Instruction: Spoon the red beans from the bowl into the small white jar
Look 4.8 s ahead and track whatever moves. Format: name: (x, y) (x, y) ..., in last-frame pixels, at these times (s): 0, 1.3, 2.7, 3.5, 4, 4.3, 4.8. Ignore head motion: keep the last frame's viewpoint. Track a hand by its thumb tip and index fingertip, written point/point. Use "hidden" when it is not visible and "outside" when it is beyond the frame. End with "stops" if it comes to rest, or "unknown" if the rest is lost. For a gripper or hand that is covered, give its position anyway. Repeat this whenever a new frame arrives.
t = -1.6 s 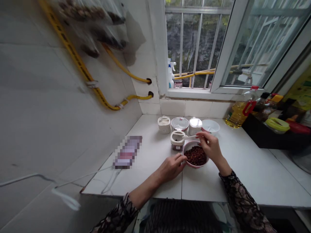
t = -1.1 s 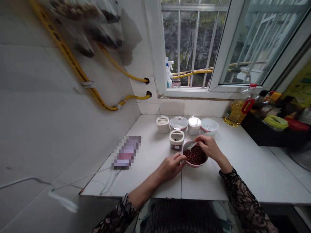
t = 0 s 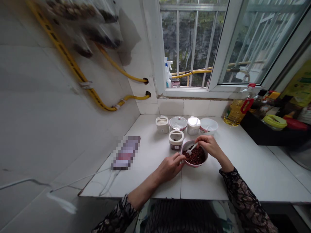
small white plastic spoon: (192, 149) (187, 136) (193, 148) (182, 138) (192, 145) stops
right hand: (200, 143)/(195, 144) (198, 135)/(193, 135) (200, 141)/(196, 143) (192, 137)/(186, 136) (198, 140)/(193, 141) (199, 140)/(194, 142) (201, 139)/(198, 140)

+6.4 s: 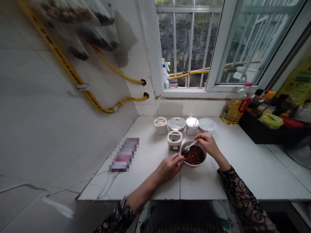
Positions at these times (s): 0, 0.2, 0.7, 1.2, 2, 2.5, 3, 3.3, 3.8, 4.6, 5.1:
small white plastic spoon: (190, 146) (191, 146) (191, 145) (181, 138) (190, 146) (190, 147) (191, 148) (192, 146) (183, 135) (190, 146) (191, 146)
right hand: (198, 140)/(194, 141) (199, 139)/(195, 140) (199, 139)/(196, 139) (191, 138)/(185, 136) (199, 140)/(194, 141) (198, 141)/(193, 142) (199, 141)/(194, 142) (199, 140)/(195, 141) (191, 135)/(186, 134) (197, 141)/(192, 142) (198, 140)/(194, 141)

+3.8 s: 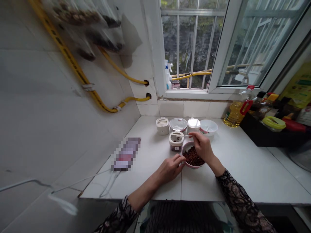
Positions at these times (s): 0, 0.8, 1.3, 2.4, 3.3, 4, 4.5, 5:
small white plastic spoon: (185, 136) (191, 147) (192, 147) (184, 138) (193, 146) (194, 147) (193, 141) (183, 136)
right hand: (193, 136)/(188, 135) (198, 142)/(193, 143) (200, 141)/(195, 143) (194, 138)/(188, 137) (201, 141)/(196, 142) (202, 141)/(197, 143) (200, 138)/(197, 137) (193, 138)/(186, 136)

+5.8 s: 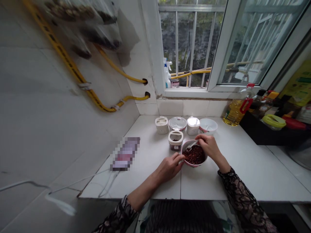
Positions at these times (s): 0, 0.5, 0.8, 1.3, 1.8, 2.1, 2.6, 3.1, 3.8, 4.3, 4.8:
small white plastic spoon: (192, 146) (193, 146) (193, 146) (193, 146) (194, 146) (192, 143) (182, 136) (191, 145) stops
right hand: (199, 140)/(194, 141) (201, 140)/(196, 141) (201, 140)/(196, 141) (201, 140)/(196, 142) (202, 140)/(197, 141) (199, 138)/(196, 138) (192, 137)/(185, 135) (196, 141)/(192, 142) (201, 140)/(196, 141) stops

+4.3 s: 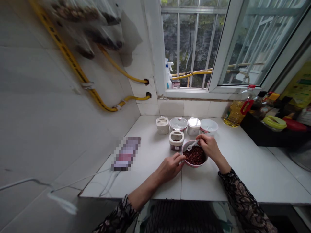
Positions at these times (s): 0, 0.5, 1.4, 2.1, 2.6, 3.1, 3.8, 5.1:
small white plastic spoon: (193, 145) (192, 147) (194, 147) (183, 133) (193, 143) (193, 145) (194, 145) (192, 139)
right hand: (200, 140)/(195, 141) (200, 141)/(195, 143) (201, 141)/(197, 143) (192, 133)/(187, 133) (200, 139)/(195, 140) (200, 139)/(196, 141) (201, 139)/(197, 141) (200, 134)/(196, 136)

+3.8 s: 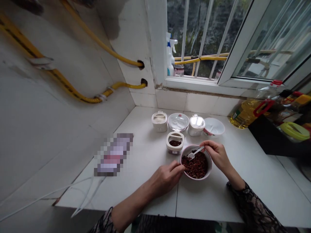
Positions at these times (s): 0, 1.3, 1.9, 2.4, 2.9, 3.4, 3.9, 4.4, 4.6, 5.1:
small white plastic spoon: (196, 152) (195, 147) (195, 151) (195, 152) (192, 138) (196, 148) (195, 152) (195, 152) (193, 145) (188, 141)
right hand: (205, 146)/(200, 147) (206, 142)/(200, 143) (205, 144)/(200, 146) (204, 145)/(200, 146) (204, 138)/(199, 137) (207, 143)/(201, 144) (204, 146)/(198, 148) (204, 145)/(200, 146) (203, 142)/(199, 142) (203, 145)/(194, 142)

